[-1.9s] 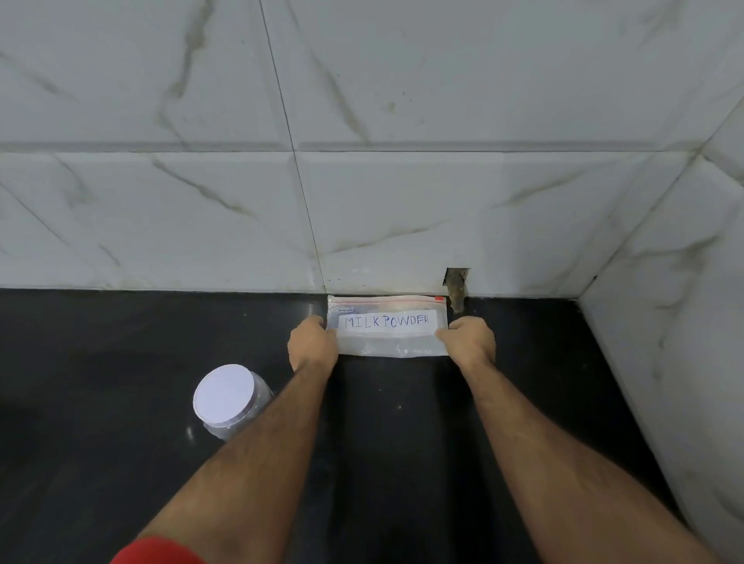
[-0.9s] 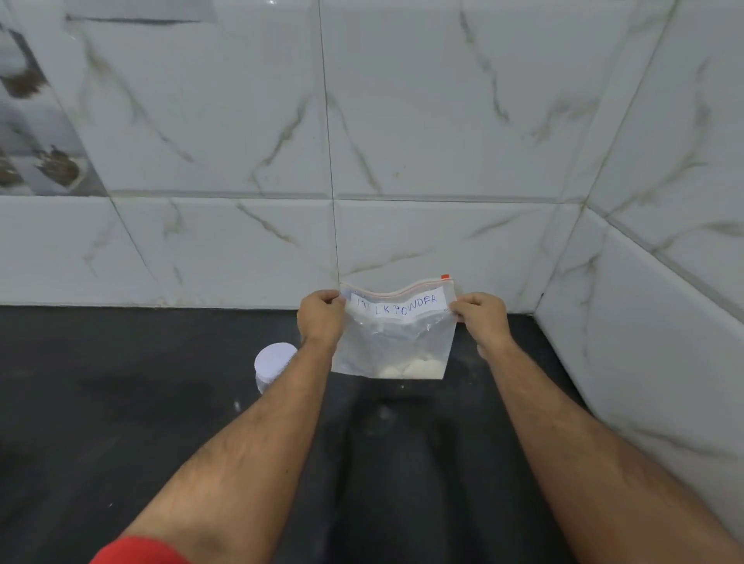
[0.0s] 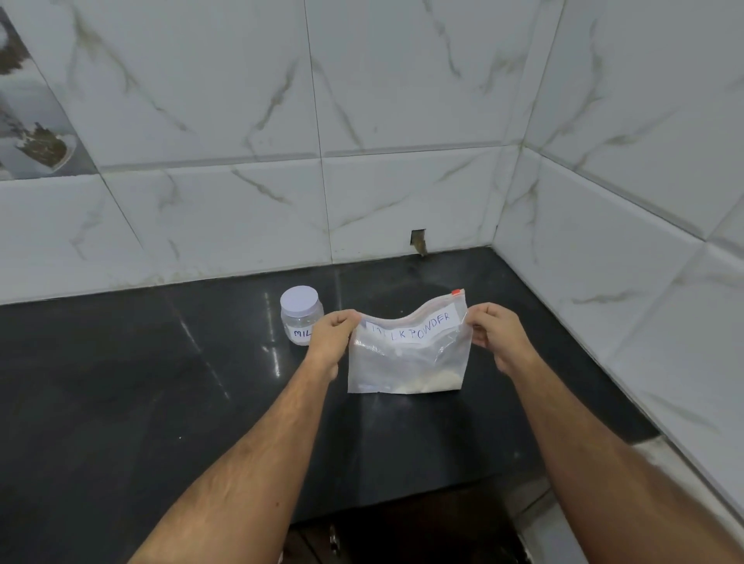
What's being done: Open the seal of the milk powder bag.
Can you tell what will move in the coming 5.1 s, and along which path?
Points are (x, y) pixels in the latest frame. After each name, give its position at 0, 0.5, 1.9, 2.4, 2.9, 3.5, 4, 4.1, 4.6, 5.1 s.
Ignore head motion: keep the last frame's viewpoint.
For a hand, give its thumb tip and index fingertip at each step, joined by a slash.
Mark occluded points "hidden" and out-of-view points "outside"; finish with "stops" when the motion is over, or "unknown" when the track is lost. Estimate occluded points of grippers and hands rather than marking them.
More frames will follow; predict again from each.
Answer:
clear zip bag of milk powder: (408, 349) (407, 335) (420, 330) (416, 332) (409, 328) (403, 329) (404, 319) (408, 315) stops
left hand: (359, 318)/(363, 324) (351, 305)/(357, 300) (464, 271)/(461, 276) (441, 272)/(441, 279) (416, 268)/(413, 274) (410, 267)/(408, 273) (375, 265)/(373, 270) (364, 265)/(361, 271) (347, 269)/(346, 275) (352, 254)/(345, 256)
right hand: (465, 322)/(463, 322) (460, 286)/(457, 291) (467, 275)/(465, 278) (469, 276)/(467, 280) (469, 274)/(467, 279) (434, 270)/(436, 275) (446, 269)/(447, 277) (450, 269)/(451, 276) (454, 271)/(454, 277) (434, 267)/(430, 273)

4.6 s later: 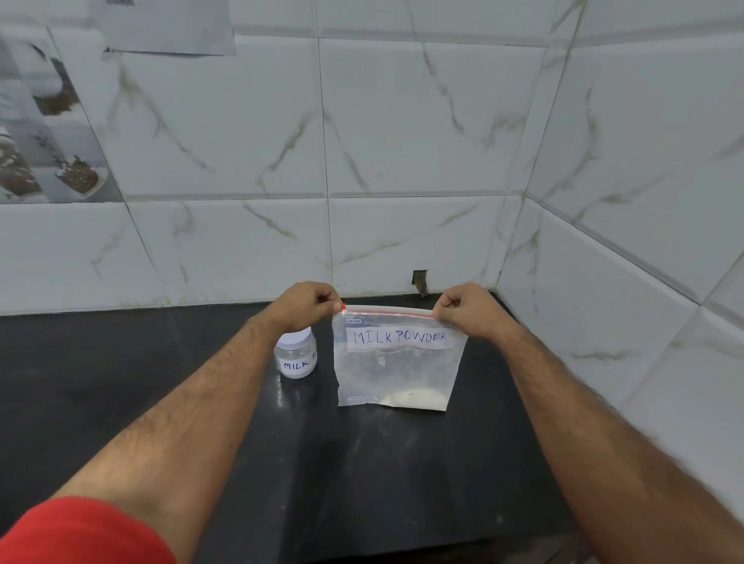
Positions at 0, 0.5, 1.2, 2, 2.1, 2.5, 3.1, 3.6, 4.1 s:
clear zip bag of milk powder: (396, 358) (397, 357) (403, 360) (418, 329) (421, 333) (428, 322) (425, 296) (432, 279) (436, 279)
left hand: (336, 306)/(335, 312) (342, 291)/(336, 292) (390, 302)/(389, 319) (387, 291)/(378, 303) (378, 291)/(365, 295) (388, 279)/(386, 286) (395, 251)/(394, 259) (429, 245)/(411, 242) (421, 282)/(412, 278)
right hand: (441, 316)/(440, 322) (421, 310)/(417, 316) (417, 318)/(412, 322) (461, 285)/(456, 287) (472, 284)/(467, 283) (466, 289)/(464, 291) (458, 267)/(453, 270) (454, 262)/(452, 259) (465, 248)/(472, 255)

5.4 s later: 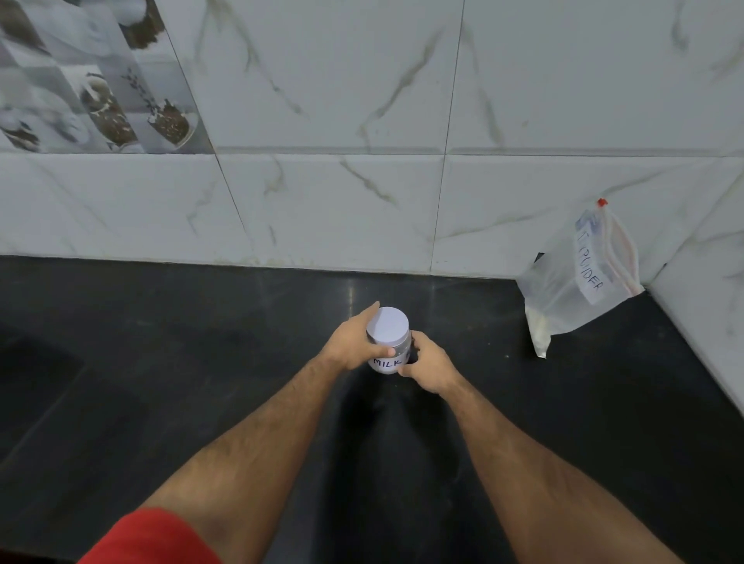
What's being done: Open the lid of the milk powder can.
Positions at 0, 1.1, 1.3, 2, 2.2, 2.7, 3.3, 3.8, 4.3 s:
clear labelled jar: (389, 348) (407, 355) (408, 351) (424, 354) (418, 356) (427, 354) (414, 366) (418, 375) (412, 385)
white round jar lid: (387, 324) (403, 312) (405, 312) (417, 316) (413, 315) (421, 317) (410, 327) (363, 343) (335, 384)
left hand: (391, 353)/(374, 305) (418, 313)/(416, 302) (424, 310)/(417, 313) (402, 309)/(397, 302) (414, 312)/(404, 295) (408, 321)/(399, 298) (428, 336)/(422, 315) (364, 312)/(377, 332) (327, 386)/(327, 377)
right hand: (403, 375)/(405, 340) (382, 377)/(419, 333) (379, 375)/(424, 329) (403, 376)/(428, 335) (401, 379)/(426, 336) (407, 379)/(440, 331) (399, 396)/(424, 343) (400, 400)/(422, 359) (394, 409)/(421, 367)

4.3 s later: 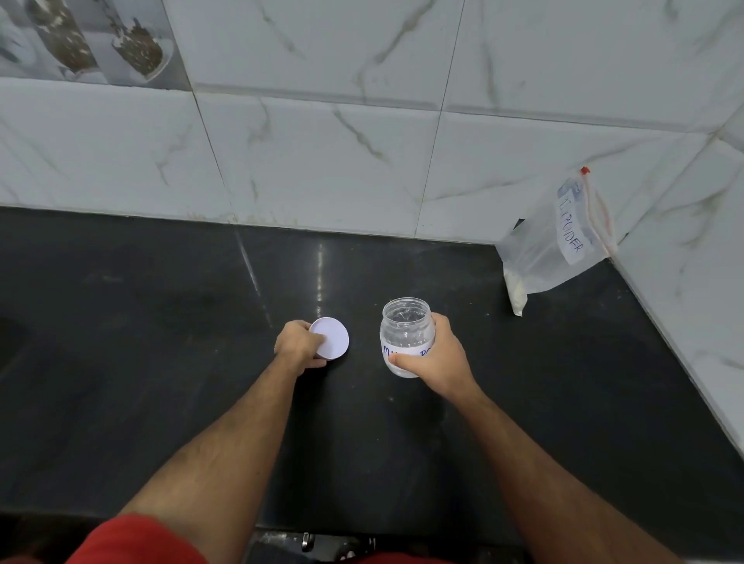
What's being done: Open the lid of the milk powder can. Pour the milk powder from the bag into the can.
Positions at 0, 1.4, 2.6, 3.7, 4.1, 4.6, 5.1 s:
clear zip bag of milk powder: (555, 238) (555, 238) (577, 240) (532, 248) (524, 242) (516, 254) (500, 253)
left hand: (318, 341)/(317, 334) (346, 324)/(351, 305) (570, 211)/(559, 210) (483, 213)/(497, 207) (490, 213)/(500, 178) (524, 239)/(494, 210) (491, 216)/(478, 219)
right hand: (389, 359)/(415, 320) (403, 354)/(426, 303) (608, 223)/(607, 222) (598, 191)/(577, 198) (578, 186)/(559, 189) (557, 191)/(549, 192) (556, 196)/(557, 203)

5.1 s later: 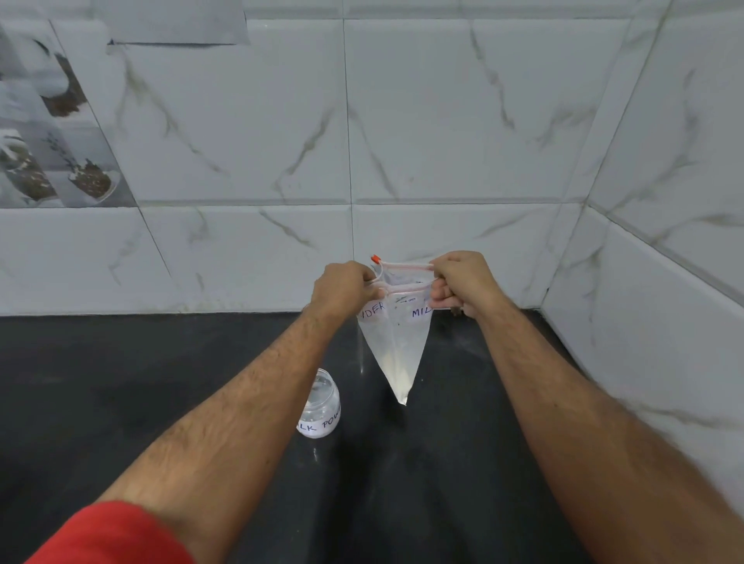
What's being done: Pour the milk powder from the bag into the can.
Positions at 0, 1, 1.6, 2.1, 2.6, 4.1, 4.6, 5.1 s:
clear zip bag of milk powder: (396, 323) (424, 238) (402, 234) (368, 282) (344, 278) (364, 238) (353, 290) (352, 338)
left hand: (384, 291)/(373, 294) (390, 204)/(398, 206) (359, 194)/(370, 193) (290, 247)/(303, 252) (284, 273)/(291, 243) (313, 212)/(326, 228) (292, 294)/(302, 297) (298, 370)/(280, 380)
right hand: (437, 269)/(434, 276) (483, 332)/(428, 308) (482, 290)/(438, 278) (430, 276)/(395, 268) (394, 268)/(380, 264) (476, 312)/(420, 282) (435, 285)/(410, 288) (404, 320)/(403, 321)

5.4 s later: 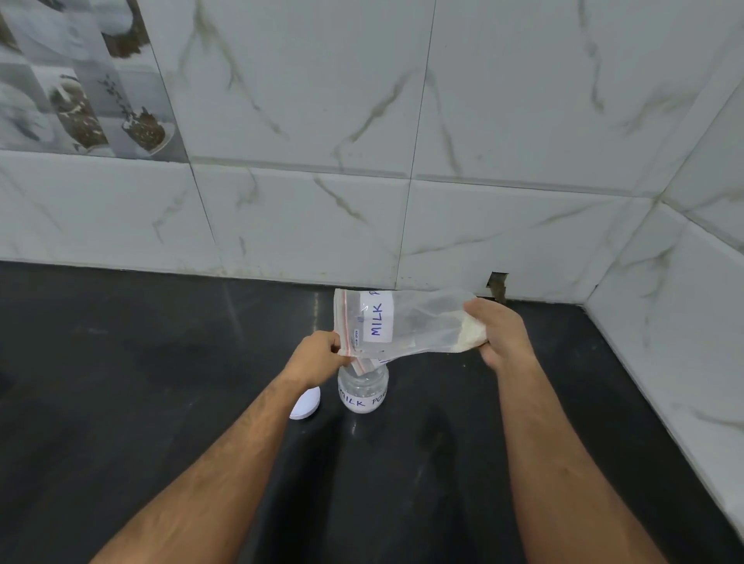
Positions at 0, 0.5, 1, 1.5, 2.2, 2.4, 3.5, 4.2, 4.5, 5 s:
left hand: (353, 356)/(350, 360) (351, 354)/(346, 363) (354, 360)/(350, 372) (354, 363)/(352, 366) (358, 369)/(355, 360) (359, 368)/(353, 366) (358, 370)/(345, 379) (354, 371)/(345, 384) (357, 370)/(343, 382) (352, 375)/(342, 382)
right hand: (458, 307)/(460, 305) (469, 314)/(462, 294) (468, 303)/(458, 300) (463, 326)/(453, 294) (459, 297)/(446, 273) (449, 287)/(453, 263) (474, 288)/(468, 278) (470, 265)/(442, 294) (457, 284)/(465, 290) (458, 274)/(457, 283)

